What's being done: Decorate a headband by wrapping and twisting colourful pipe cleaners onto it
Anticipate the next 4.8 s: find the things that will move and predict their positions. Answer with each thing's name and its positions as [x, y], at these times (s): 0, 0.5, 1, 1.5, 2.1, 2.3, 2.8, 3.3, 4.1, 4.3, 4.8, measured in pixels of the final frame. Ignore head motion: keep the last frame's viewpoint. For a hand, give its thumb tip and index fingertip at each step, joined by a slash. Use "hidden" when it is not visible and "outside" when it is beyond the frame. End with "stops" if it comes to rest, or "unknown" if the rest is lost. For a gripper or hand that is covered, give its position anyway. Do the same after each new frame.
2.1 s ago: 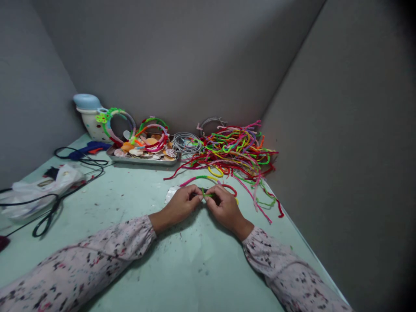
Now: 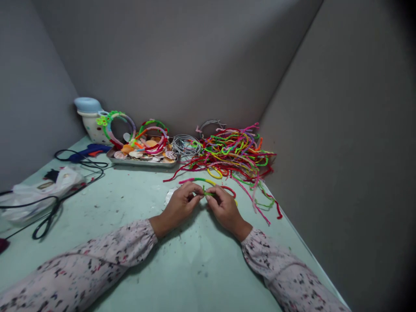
left hand: [200, 196]/[203, 195] [201, 195]/[204, 193] [201, 194]/[203, 193] [201, 194]/[204, 193] [201, 194]/[202, 196] [202, 194]/[203, 196] [200, 194]/[202, 199] [201, 193]/[201, 201] [200, 192]/[196, 204] [200, 192]/[196, 204] [197, 198]/[203, 196]

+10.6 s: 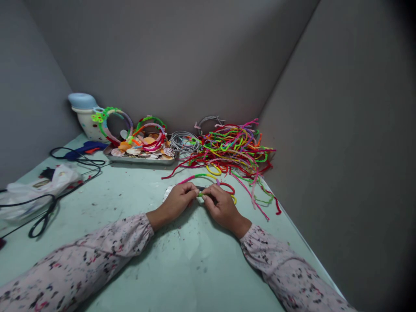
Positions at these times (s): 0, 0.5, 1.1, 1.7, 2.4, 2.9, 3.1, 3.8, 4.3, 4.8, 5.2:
left hand: [199, 191]/[194, 199] [201, 193]/[200, 188] [201, 191]/[202, 188] [200, 191]/[201, 192] [199, 189]/[201, 192] [200, 191]/[199, 197] [202, 191]/[198, 199] [200, 190]/[199, 197] [200, 191]/[198, 199] [200, 195]/[201, 194] [199, 192]/[202, 192]

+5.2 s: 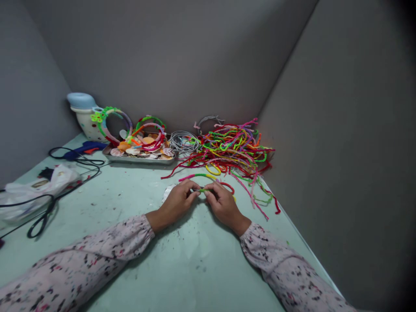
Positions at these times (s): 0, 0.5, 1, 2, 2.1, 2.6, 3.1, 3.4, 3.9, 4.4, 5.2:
headband wrapped in pink, green, yellow and purple pipe cleaners: [207, 177] [207, 177] [207, 177] [206, 152] [207, 152] [207, 152] [212, 150] [209, 151] [204, 158] [202, 154] [202, 153]
left hand: [199, 192]/[201, 192] [198, 192]/[201, 192] [199, 192]/[201, 192] [201, 192]/[204, 187] [201, 192]/[202, 191] [200, 192]/[204, 191] [200, 191]/[205, 184] [186, 177]/[185, 169] [187, 175]/[190, 179] stops
right hand: [207, 192]/[203, 192] [207, 191]/[203, 191] [207, 192]/[203, 192] [213, 183]/[212, 189] [212, 183]/[211, 190] [211, 184]/[210, 191] [219, 178]/[216, 184] [219, 178]/[217, 185] [219, 180]/[215, 182] [213, 183]/[210, 181] [215, 180]/[212, 185]

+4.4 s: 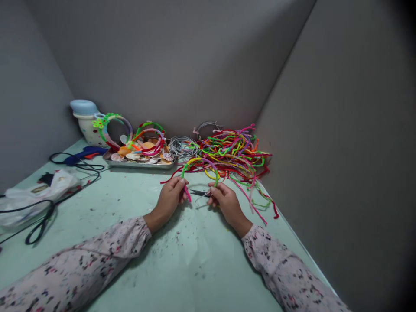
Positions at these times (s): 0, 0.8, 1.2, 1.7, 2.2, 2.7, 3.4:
left hand: [187, 179]/[189, 184] [189, 180]/[191, 185] [188, 180]/[191, 185] [187, 180]/[190, 184] [188, 180]/[189, 181] [188, 182]/[186, 177] [185, 178]/[184, 171]
right hand: [211, 188]/[208, 186] [214, 185]/[211, 190] [216, 185]/[213, 183] [215, 184]/[212, 184] [214, 184]/[211, 183] [212, 185]/[210, 180] [210, 175]/[206, 181]

